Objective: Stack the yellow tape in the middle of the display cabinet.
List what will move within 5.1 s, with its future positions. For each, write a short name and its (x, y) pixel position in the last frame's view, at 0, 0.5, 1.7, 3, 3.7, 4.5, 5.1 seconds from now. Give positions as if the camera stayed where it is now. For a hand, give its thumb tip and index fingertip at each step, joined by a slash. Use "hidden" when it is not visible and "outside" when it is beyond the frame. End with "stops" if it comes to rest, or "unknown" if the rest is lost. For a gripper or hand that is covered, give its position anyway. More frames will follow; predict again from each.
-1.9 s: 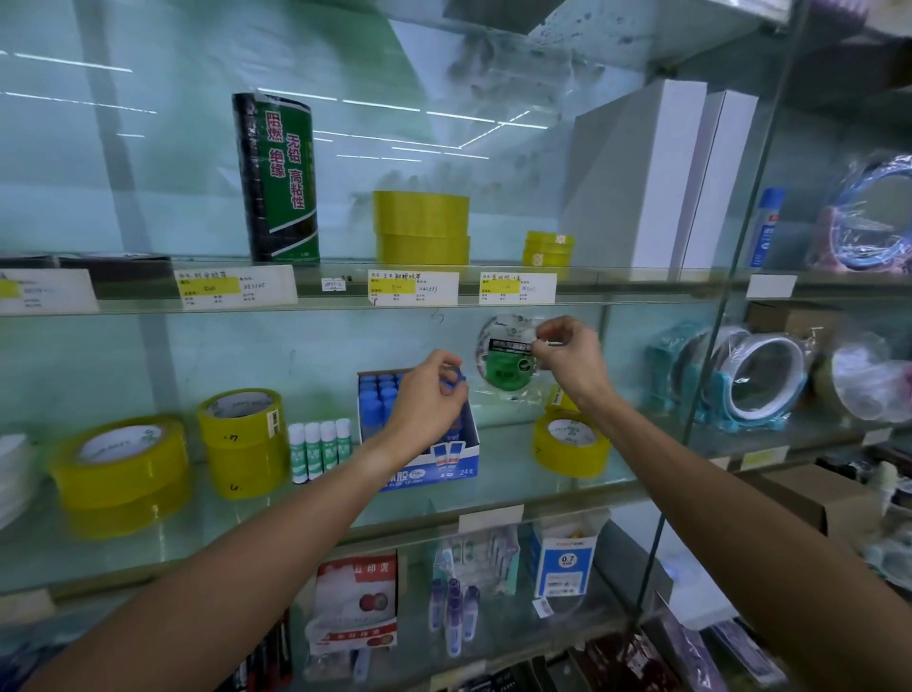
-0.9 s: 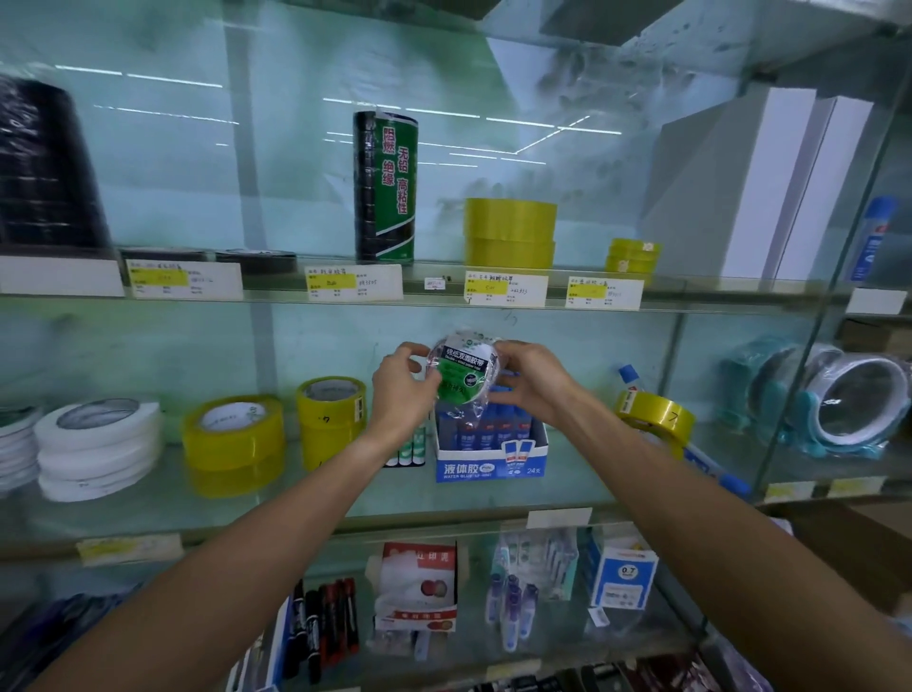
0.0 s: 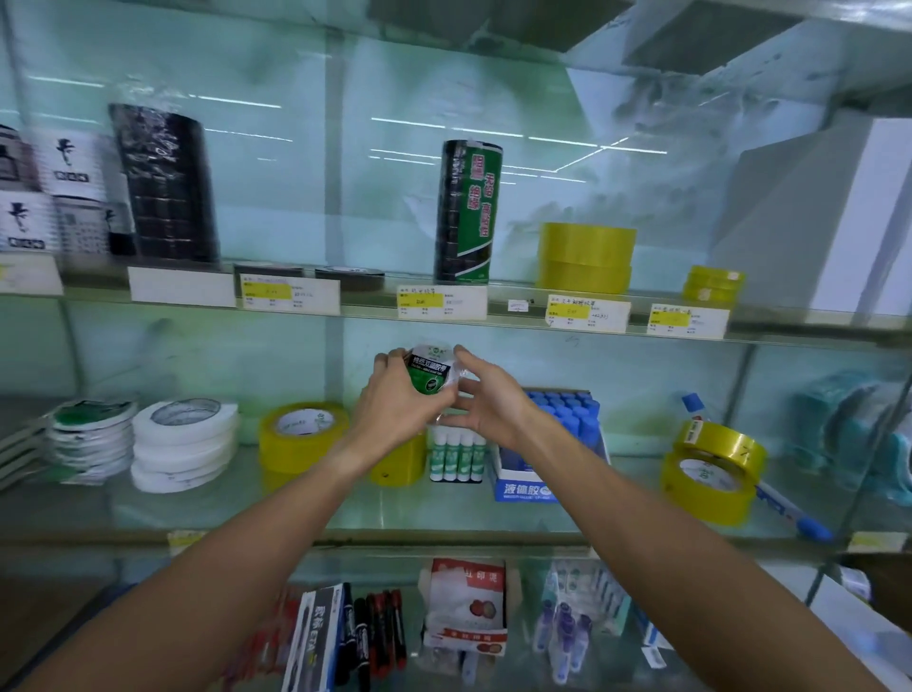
wrapped tape roll with green label: (430, 371) (312, 368) (106, 391) hidden hidden hidden hidden
blue glue bottle: (791, 512) (791, 512) (791, 512) (791, 512) (778, 491) (806, 480) (665, 418)
left hand: (458, 378)/(418, 357) (341, 377)/(282, 342) (121, 398)/(80, 388) (486, 418)/(499, 419) (579, 469)/(590, 474) (626, 460)/(640, 464) (667, 398)/(670, 371)
right hand: (451, 354)/(436, 370) (330, 371)/(333, 371) (113, 355)/(133, 375) (583, 387)/(579, 384) (809, 527)/(802, 531) (805, 448)/(823, 447) (664, 388)/(668, 374)

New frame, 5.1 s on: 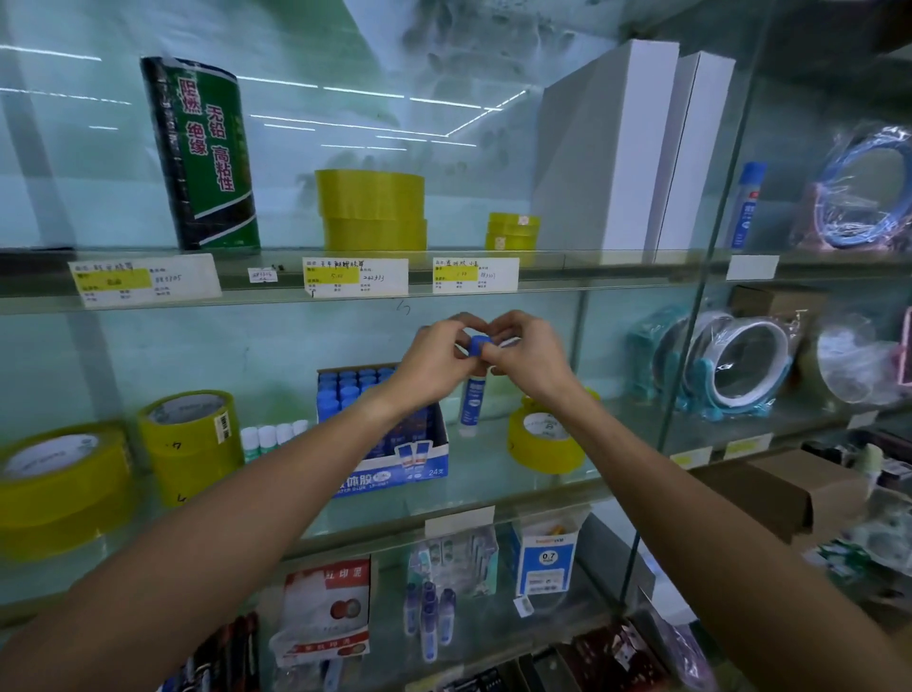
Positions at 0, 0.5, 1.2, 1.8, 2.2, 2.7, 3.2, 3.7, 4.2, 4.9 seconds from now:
blue glue bottle: (473, 382) (433, 385) (437, 406) (440, 409) (440, 409) hidden hidden hidden hidden hidden
blue glue bottle: (536, 363) (536, 363) (539, 356) (542, 350) (512, 338) (445, 374) (436, 402) (440, 409) hidden hidden
yellow tape roll marked 7: (587, 399) (587, 399) (587, 399) (587, 399) (587, 399) (587, 399) (587, 399) (557, 392) (553, 368) (399, 356)
left hand: (484, 359)/(487, 329) (435, 364)/(434, 345) (440, 393)/(434, 371) (423, 380)/(430, 374) (477, 338)/(476, 331) (459, 339)/(452, 326) (447, 387)/(440, 372) (457, 397)/(443, 373) (515, 375)/(505, 366) (373, 341)/(363, 349)
right hand: (482, 348)/(486, 334) (442, 364)/(438, 351) (525, 352)/(522, 345) (542, 349)/(548, 357) (517, 334)/(503, 326) (452, 362)/(441, 354) (452, 406)/(451, 378) (548, 408)/(571, 380) (549, 400)/(560, 363) (412, 389)/(422, 318)

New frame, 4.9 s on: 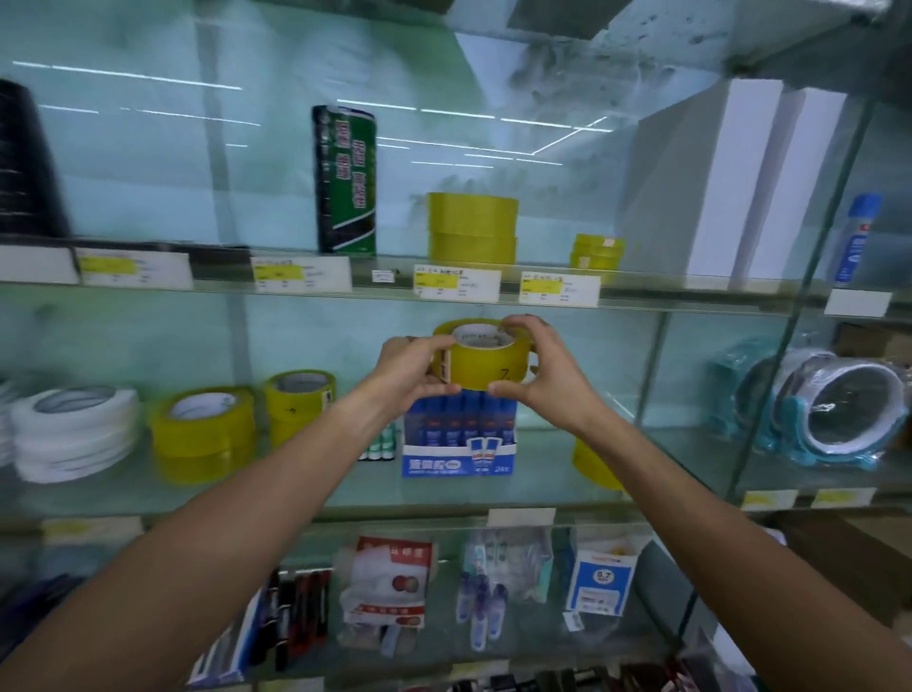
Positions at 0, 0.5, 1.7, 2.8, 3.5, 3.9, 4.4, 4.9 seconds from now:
yellow tape roll marked 7: (482, 354) (262, 353) (160, 394) (184, 398) stops
yellow tape roll marked 7: (598, 464) (598, 464) (598, 464) (607, 450) (602, 405) (524, 372) (365, 346) (207, 343)
left hand: (457, 340)/(447, 348) (258, 336)/(267, 343) (160, 376)/(172, 379) (425, 423)/(439, 432) (539, 393)/(534, 396) (505, 342)/(489, 359) (330, 330)/(323, 340) (161, 317)/(167, 330)
right hand: (488, 386)/(502, 324) (308, 375)/(311, 344) (190, 408)/(204, 379) (575, 468)/(592, 453) (622, 428)/(614, 404) (554, 400)/(538, 365) (365, 368)/(370, 324) (203, 358)/(219, 325)

